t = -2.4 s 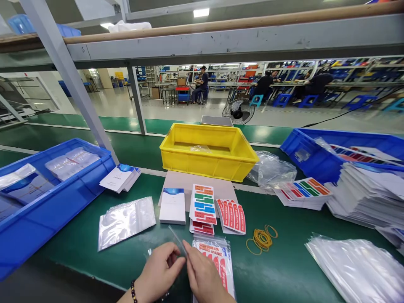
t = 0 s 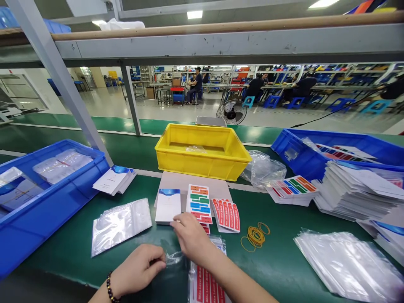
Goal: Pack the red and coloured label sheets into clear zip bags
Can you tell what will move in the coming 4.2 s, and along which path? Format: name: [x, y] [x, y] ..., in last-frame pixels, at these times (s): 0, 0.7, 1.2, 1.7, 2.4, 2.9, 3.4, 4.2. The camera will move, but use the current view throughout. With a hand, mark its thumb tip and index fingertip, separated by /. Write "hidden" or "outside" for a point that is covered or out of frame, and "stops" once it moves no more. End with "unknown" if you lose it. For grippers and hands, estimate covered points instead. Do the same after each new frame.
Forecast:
clear zip bag: [172, 259] [166, 249] [170, 260] [183, 280] hidden hidden [231, 273] [227, 274]
white card with blue top: [168, 205] [167, 216] [167, 235] [174, 242] hidden hidden hidden hidden
multicoloured label sheet: [199, 204] [199, 204] [197, 203] [200, 204] [200, 264] [199, 267] [207, 267] hidden
red label sheet: [227, 214] [227, 214] [227, 214] [227, 214] [227, 211] [206, 248] [207, 262] [241, 246]
left hand: [164, 264]/[166, 274] [153, 219]/[173, 230] [167, 234]/[172, 231] [170, 239]/[177, 238] [196, 249]/[203, 255] [195, 236]/[200, 246] [205, 254]/[209, 257] [215, 278]/[231, 284]
right hand: [177, 230]/[171, 229] [174, 231]/[171, 236] [199, 219]/[196, 207] [207, 221]/[199, 216] [233, 222]/[226, 218] [216, 274]/[207, 262] [227, 249]/[221, 232] [259, 244]/[249, 231]

